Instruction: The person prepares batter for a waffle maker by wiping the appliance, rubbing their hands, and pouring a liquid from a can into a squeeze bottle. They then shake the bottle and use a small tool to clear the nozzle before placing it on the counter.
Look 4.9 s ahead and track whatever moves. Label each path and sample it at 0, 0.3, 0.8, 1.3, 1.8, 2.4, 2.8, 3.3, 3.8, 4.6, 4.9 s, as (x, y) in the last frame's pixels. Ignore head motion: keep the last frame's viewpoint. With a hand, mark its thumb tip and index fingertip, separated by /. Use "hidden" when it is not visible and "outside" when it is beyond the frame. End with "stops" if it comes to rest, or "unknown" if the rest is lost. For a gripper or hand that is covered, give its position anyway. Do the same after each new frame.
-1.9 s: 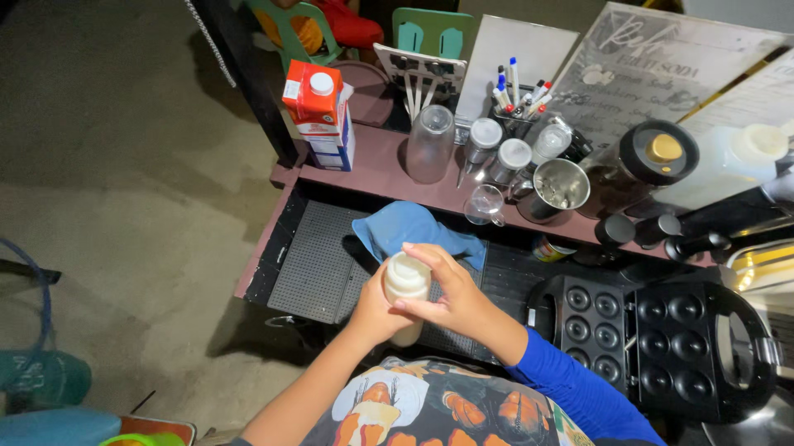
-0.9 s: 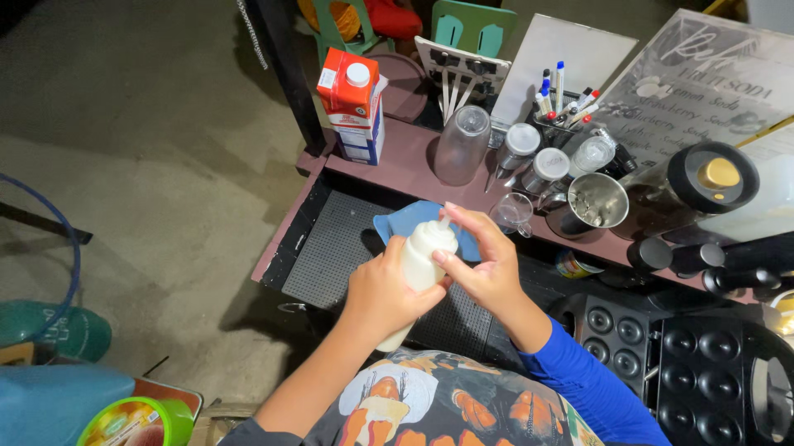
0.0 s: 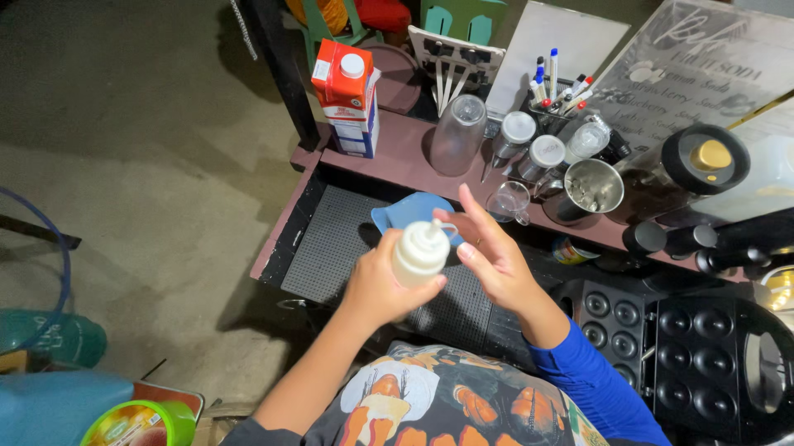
white squeeze bottle with tethered cap: (417, 260) (352, 209) (335, 180) (341, 181) (341, 181) (338, 180) (425, 226) (496, 276) (518, 287) (516, 295) (511, 303)
left hand: (442, 279)/(411, 238) (381, 215)/(351, 189) (358, 187)/(320, 165) (476, 251)/(477, 246) (512, 276)/(502, 272) (361, 185)/(326, 167) (440, 259)/(415, 205) (488, 316)/(485, 247) (509, 325)/(507, 256) (516, 331)/(512, 273) (516, 334)/(517, 280)
right hand: (462, 247)/(465, 193) (481, 254)/(475, 215) (482, 325)/(472, 291) (500, 339)/(497, 305) (516, 343)/(514, 311) (488, 334)/(483, 301) (518, 270)/(521, 243) (557, 273)/(564, 265) (575, 283)/(584, 277) (584, 279)/(591, 276) (601, 281)/(593, 281)

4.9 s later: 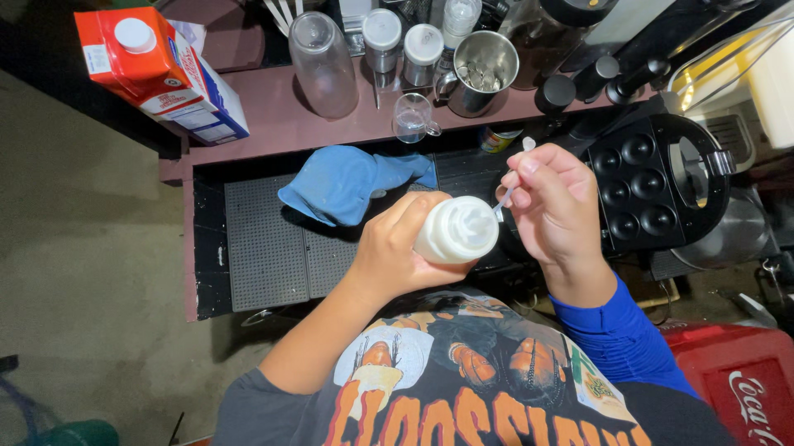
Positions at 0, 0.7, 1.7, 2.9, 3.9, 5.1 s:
white squeeze bottle with tethered cap: (454, 233) (441, 227) (447, 250) stops
left hand: (474, 255)/(450, 205) (460, 250)/(439, 205) (456, 197)/(459, 198) (424, 210)/(427, 215) (442, 204)/(445, 208) (445, 188)/(447, 184)
right hand: (529, 161)/(522, 164) (490, 179)/(484, 180) (471, 188)/(463, 189) outside (465, 183)/(461, 164) (746, 17)/outside

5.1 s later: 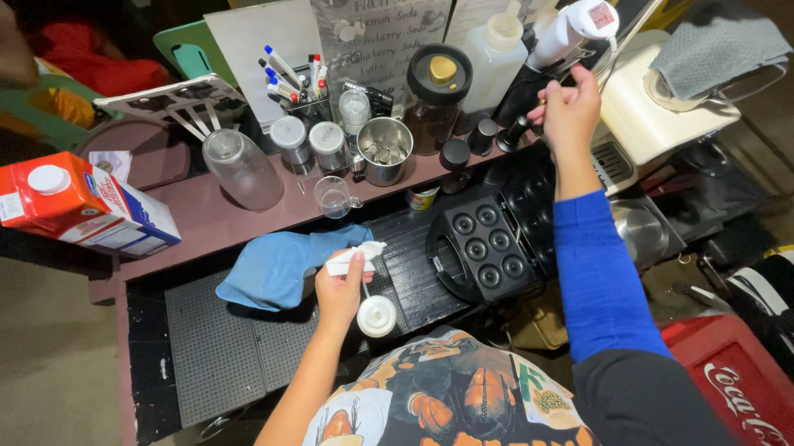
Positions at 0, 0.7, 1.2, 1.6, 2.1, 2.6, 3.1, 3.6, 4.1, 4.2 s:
white paper tissue: (355, 258) (355, 258) (356, 253) (360, 255) (361, 257) (362, 258) (364, 250) (361, 244) (373, 256) (373, 258)
dark metal tweezers: hidden hidden (457, 198) (425, 270) (390, 275) (392, 268) (391, 269) (393, 269) (402, 278) (407, 284)
left hand: (359, 254)/(362, 251) (360, 253)/(364, 250) (358, 253)/(360, 245) (363, 257)/(368, 251) (363, 259)/(367, 252) (329, 258)/(359, 250) (359, 265)/(354, 255) stops
right hand: (553, 83)/(571, 66) (569, 51)/(572, 50) (470, 232)/(471, 225) (431, 295)/(431, 306) (404, 281)/(408, 280) (403, 275)/(408, 275) (402, 278)/(408, 277) (403, 276)/(407, 279) (409, 275)/(411, 295) (409, 275)/(410, 295)

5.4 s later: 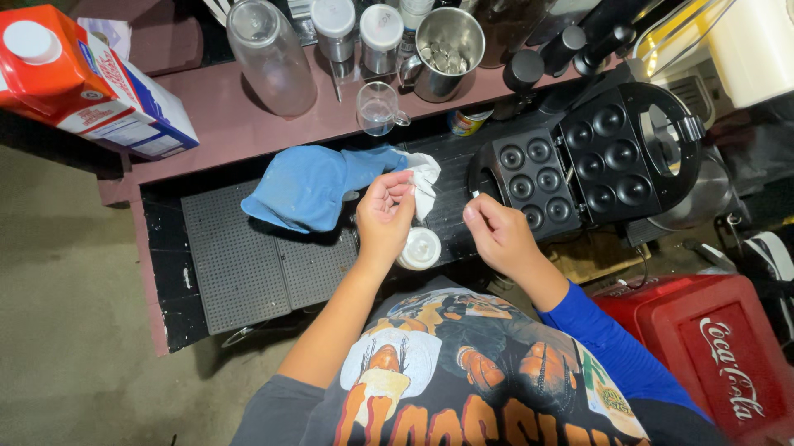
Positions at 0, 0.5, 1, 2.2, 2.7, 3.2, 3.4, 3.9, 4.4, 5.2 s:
dark metal tweezers: hidden hidden (442, 195) (448, 195) (442, 203) (445, 198) (443, 205) (445, 202) (441, 203) (457, 205)
right hand: (470, 212)/(470, 221) (459, 208)/(460, 215) (459, 205)/(463, 206) (463, 206)/(464, 204) (456, 209)/(459, 230) (458, 211)/(457, 205) (458, 214)/(457, 206) (460, 211)/(456, 209) (460, 213)/(458, 207) (469, 211)/(465, 207)

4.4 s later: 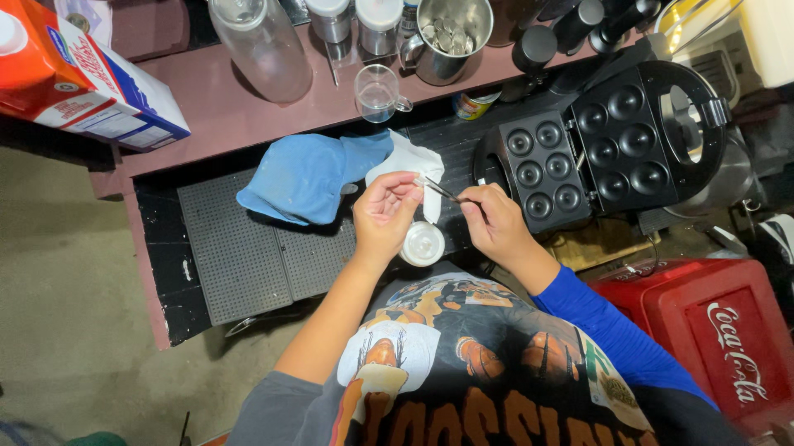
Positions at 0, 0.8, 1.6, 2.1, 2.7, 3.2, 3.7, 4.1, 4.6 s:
white paper tissue: (413, 164) (432, 167) (435, 154) (430, 147) (430, 167) (416, 177) (417, 172) (417, 175) (430, 170)
dark metal tweezers: (445, 193) (462, 194) (489, 180) (507, 170) (495, 157) hidden hidden hidden (479, 169)
left hand: (419, 195)/(414, 176) (409, 190)/(405, 164) (398, 177)/(421, 158) (392, 172)/(424, 160) (385, 187)/(420, 184) (414, 200)/(415, 189) (408, 186)/(411, 176) (405, 183)/(405, 173) (412, 178)/(413, 173)
right hand: (465, 204)/(463, 198) (475, 201)/(471, 197) (495, 188)/(492, 191) (521, 189)/(516, 184) (453, 168)/(453, 166) (431, 202)/(434, 185) (423, 181)/(431, 177) (430, 188)/(435, 184) (484, 187)/(492, 170)

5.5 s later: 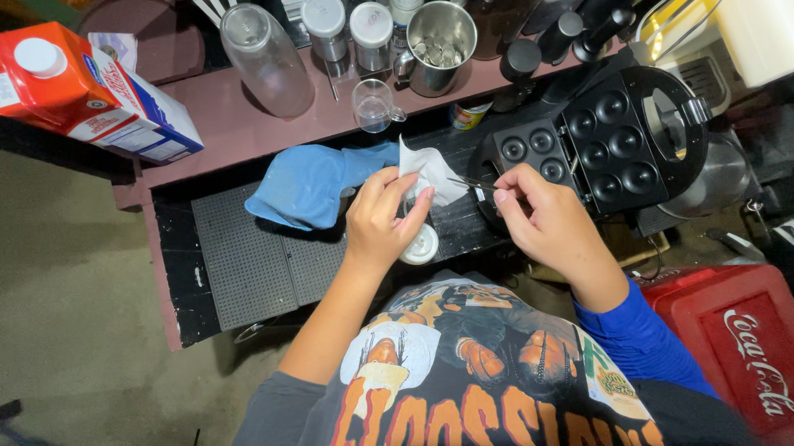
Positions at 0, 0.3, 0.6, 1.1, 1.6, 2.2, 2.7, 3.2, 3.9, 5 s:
white paper tissue: (429, 173) (434, 174) (429, 172) (435, 172) (446, 173) (461, 166) (438, 178) (443, 178) (445, 182) (455, 170)
dark metal tweezers: (476, 185) (478, 188) (471, 191) (479, 177) (498, 173) (498, 176) (473, 187) (473, 185) (475, 182) (465, 183)
left hand: (428, 190)/(413, 176) (433, 191)/(413, 179) (431, 190)/(412, 178) (427, 188)/(408, 176) (432, 169)/(440, 155) (443, 185)/(449, 164) (441, 188)/(436, 147) (436, 181)/(443, 170) (450, 173)/(456, 162) (432, 165)/(435, 159)
right hand: (497, 196)/(501, 190) (498, 198)/(502, 192) (497, 204)/(501, 197) (497, 188)/(501, 189) (518, 189)/(525, 180) (506, 184)/(512, 185) (481, 191)/(482, 188) (478, 191)/(487, 183) (478, 206)/(479, 169) (467, 198)/(485, 148)

